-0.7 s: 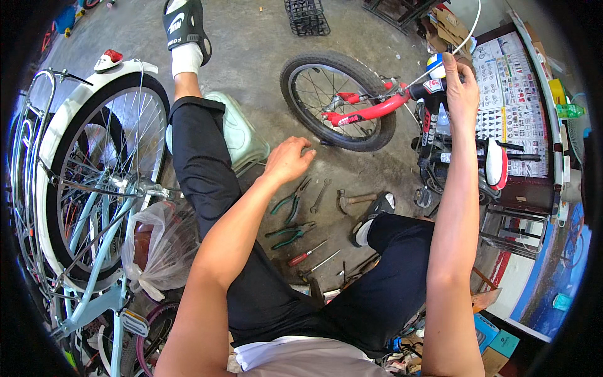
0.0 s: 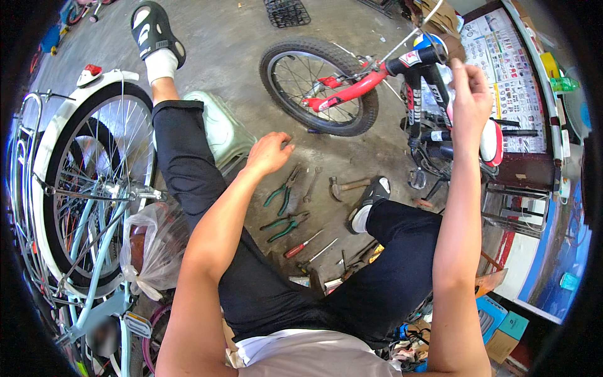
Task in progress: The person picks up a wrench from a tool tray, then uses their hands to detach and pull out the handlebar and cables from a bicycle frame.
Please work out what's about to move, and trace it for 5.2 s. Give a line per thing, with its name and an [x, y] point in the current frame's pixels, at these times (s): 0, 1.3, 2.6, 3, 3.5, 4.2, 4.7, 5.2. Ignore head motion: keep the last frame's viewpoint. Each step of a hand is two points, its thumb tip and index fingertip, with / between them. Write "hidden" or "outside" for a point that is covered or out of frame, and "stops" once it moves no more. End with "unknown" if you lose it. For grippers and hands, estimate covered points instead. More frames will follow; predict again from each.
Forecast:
black and red child's bicycle: [419, 108] [416, 98] [400, 106] stops
left hand: [291, 147]/[287, 139] [300, 161]/[295, 151] [293, 155]/[288, 147] [275, 184]/[270, 177] [288, 210]/[283, 204] [291, 204]/[285, 198] [294, 218]/[290, 211] [285, 218]/[287, 208]
right hand: [454, 63]/[452, 68] [362, 104]/[374, 96] [342, 158]/[343, 134] [310, 238]/[312, 217] [338, 232]/[341, 214] [330, 233]/[332, 218] [391, 184]/[391, 163] [398, 178]/[394, 154]

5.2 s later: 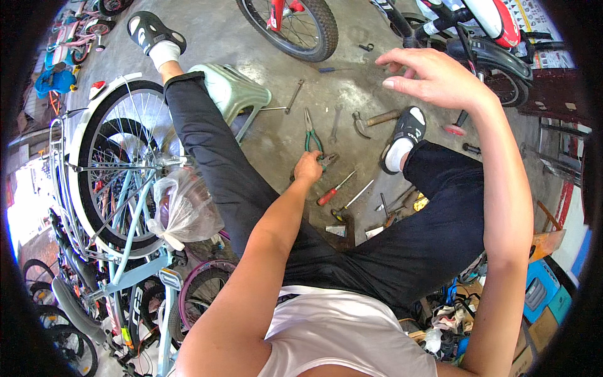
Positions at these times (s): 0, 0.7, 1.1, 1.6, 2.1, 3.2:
left hand: [318, 164]/[319, 154] [321, 171]/[324, 159] [326, 191]/[326, 163] [326, 188]/[326, 163] [328, 187]/[326, 164] [300, 78]/[301, 80]
right hand: [390, 85]/[382, 61] [383, 86]/[378, 63] [381, 91]/[376, 69] [381, 95]/[375, 71] [379, 99]/[375, 75] [399, 133]/[387, 100]

